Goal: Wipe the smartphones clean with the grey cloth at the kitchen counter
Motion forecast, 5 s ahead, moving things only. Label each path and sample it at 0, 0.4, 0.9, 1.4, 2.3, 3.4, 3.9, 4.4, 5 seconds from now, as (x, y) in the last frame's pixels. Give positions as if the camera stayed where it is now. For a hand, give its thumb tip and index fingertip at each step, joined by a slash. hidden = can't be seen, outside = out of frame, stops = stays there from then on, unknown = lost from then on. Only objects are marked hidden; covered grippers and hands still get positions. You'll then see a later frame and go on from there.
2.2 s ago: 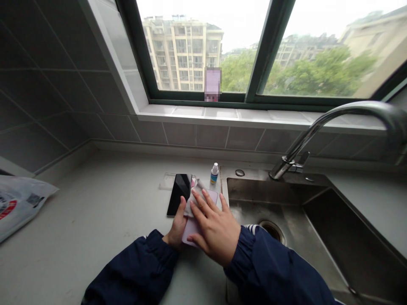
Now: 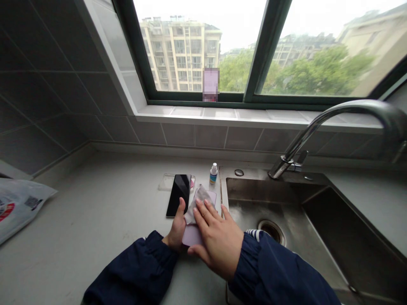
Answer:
lavender smartphone: (198, 219) (200, 222) (198, 220) (199, 222) (198, 220) (197, 215) (199, 217) (199, 218) (193, 212)
grey cloth: (198, 206) (203, 196) (196, 203) (204, 196) (196, 205) (189, 221) (193, 205) (204, 197) (198, 225)
left hand: (187, 197)/(210, 193) (186, 198)/(211, 195) (189, 199)/(210, 195) (194, 203)/(206, 194) (188, 197)/(210, 197) (178, 194)/(212, 206) (182, 197)/(208, 196) (183, 197)/(210, 199) (177, 195)/(208, 200)
right hand: (185, 248)/(193, 208) (191, 234)/(196, 198) (186, 249)/(188, 206) (192, 234)/(194, 198) (186, 249)/(187, 210) (179, 274)/(179, 230) (181, 245)/(185, 208) (192, 227)/(200, 198) (173, 286)/(185, 232)

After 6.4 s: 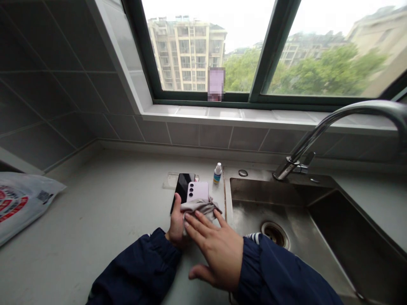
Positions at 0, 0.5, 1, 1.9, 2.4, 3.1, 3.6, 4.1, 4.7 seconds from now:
lavender smartphone: (196, 209) (199, 212) (198, 210) (194, 207) (199, 183) (191, 194) (187, 196) (194, 203) (202, 210)
grey cloth: (200, 213) (205, 215) (201, 217) (195, 208) (216, 191) (208, 211) (211, 233) (192, 209) (199, 189)
left hand: (182, 193)/(210, 196) (184, 194)/(214, 198) (182, 195)/(211, 196) (178, 194)/(203, 189) (178, 191)/(198, 186) (172, 189)/(193, 182) (178, 190)/(194, 184) unknown
right hand: (188, 268)/(184, 220) (207, 284)/(191, 240) (197, 261)/(191, 216) (194, 226)/(187, 208) (212, 195)/(207, 183) (198, 204)/(198, 198) (202, 218)/(205, 221) (202, 220)/(191, 204) (198, 215)/(198, 187)

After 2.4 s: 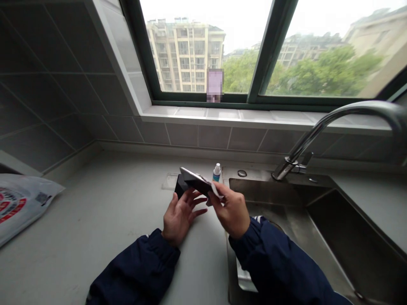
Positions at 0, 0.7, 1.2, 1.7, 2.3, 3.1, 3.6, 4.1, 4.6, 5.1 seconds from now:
lavender smartphone: (198, 184) (190, 194) (186, 197) (192, 203) (200, 210) (196, 208) (201, 217) (195, 208) (195, 208) (200, 212)
grey cloth: (215, 191) (206, 211) (209, 233) (190, 209) (198, 190) (195, 211) (200, 194) (193, 222) (191, 225) (195, 209)
right hand: (211, 196)/(205, 183) (197, 205)/(197, 199) (200, 219)/(204, 222) (200, 220)/(189, 205) (197, 216)/(197, 188) (185, 251)/(184, 211) (192, 220)/(195, 189) (180, 297)/(181, 224) (180, 287)/(179, 226) (187, 230)/(189, 198)

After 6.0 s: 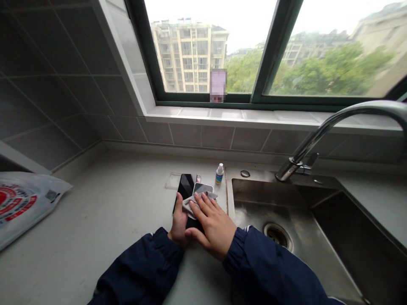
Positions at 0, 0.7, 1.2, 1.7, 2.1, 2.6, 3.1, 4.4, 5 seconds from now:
lavender smartphone: (199, 209) (201, 208) (202, 212) (204, 216) (201, 212) (196, 207) (194, 205) stops
grey cloth: (198, 205) (199, 219) (200, 204) (203, 193) (205, 194) (199, 203) (191, 223) (189, 214) (200, 210)
left hand: (183, 193)/(206, 192) (182, 193)/(208, 195) (185, 194)/(213, 197) (189, 197)/(206, 191) (191, 197)/(205, 191) (181, 192)/(202, 189) (174, 189)/(204, 190) (171, 190)/(202, 190) (178, 190)/(199, 187)
right hand: (187, 231)/(190, 202) (184, 270)/(187, 227) (187, 237)/(191, 204) (197, 213)/(201, 189) (200, 209)/(204, 188) (195, 222)/(196, 199) (185, 257)/(182, 226) (179, 255)/(176, 225) (196, 229)/(192, 211)

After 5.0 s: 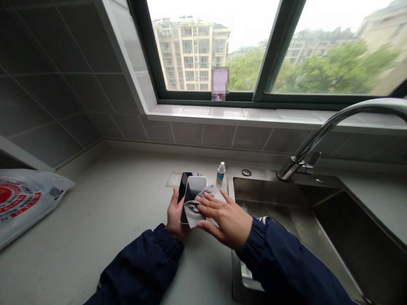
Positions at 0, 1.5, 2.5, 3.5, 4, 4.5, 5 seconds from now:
lavender smartphone: (194, 201) (196, 203) (206, 214) (195, 201) (201, 207) (201, 206) (197, 201)
grey cloth: (202, 208) (193, 221) (206, 193) (198, 213) (205, 194) (203, 196) (198, 205)
left hand: (180, 188)/(200, 185) (175, 190)/(208, 198) (191, 195)/(211, 191) (179, 190)/(203, 190) (189, 192)/(209, 189) (189, 192)/(207, 188) (182, 191)/(207, 193)
right hand: (197, 226)/(194, 208) (180, 264)/(178, 229) (198, 212)/(198, 192) (185, 250)/(189, 216) (200, 213)/(204, 190) (196, 212)/(201, 193) (188, 227)/(190, 205)

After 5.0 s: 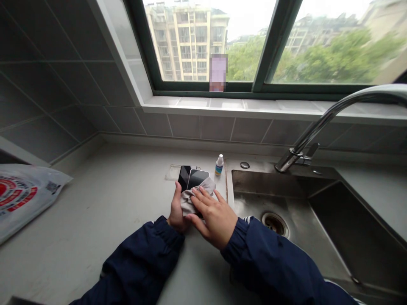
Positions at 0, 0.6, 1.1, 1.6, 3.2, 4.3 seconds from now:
lavender smartphone: (196, 193) (205, 206) (205, 203) (205, 203) (163, 182) (169, 177)
grey cloth: (196, 197) (204, 186) (205, 190) (206, 187) hidden (253, 234)
left hand: (181, 183)/(205, 184) (192, 188)/(208, 182) (192, 186)/(208, 183) (195, 187)/(215, 191) (172, 180)/(170, 176) (172, 174)/(162, 165)
right hand: (187, 217)/(188, 197) (196, 200)/(199, 182) (192, 207)/(194, 189) (195, 204)/(193, 188) unknown

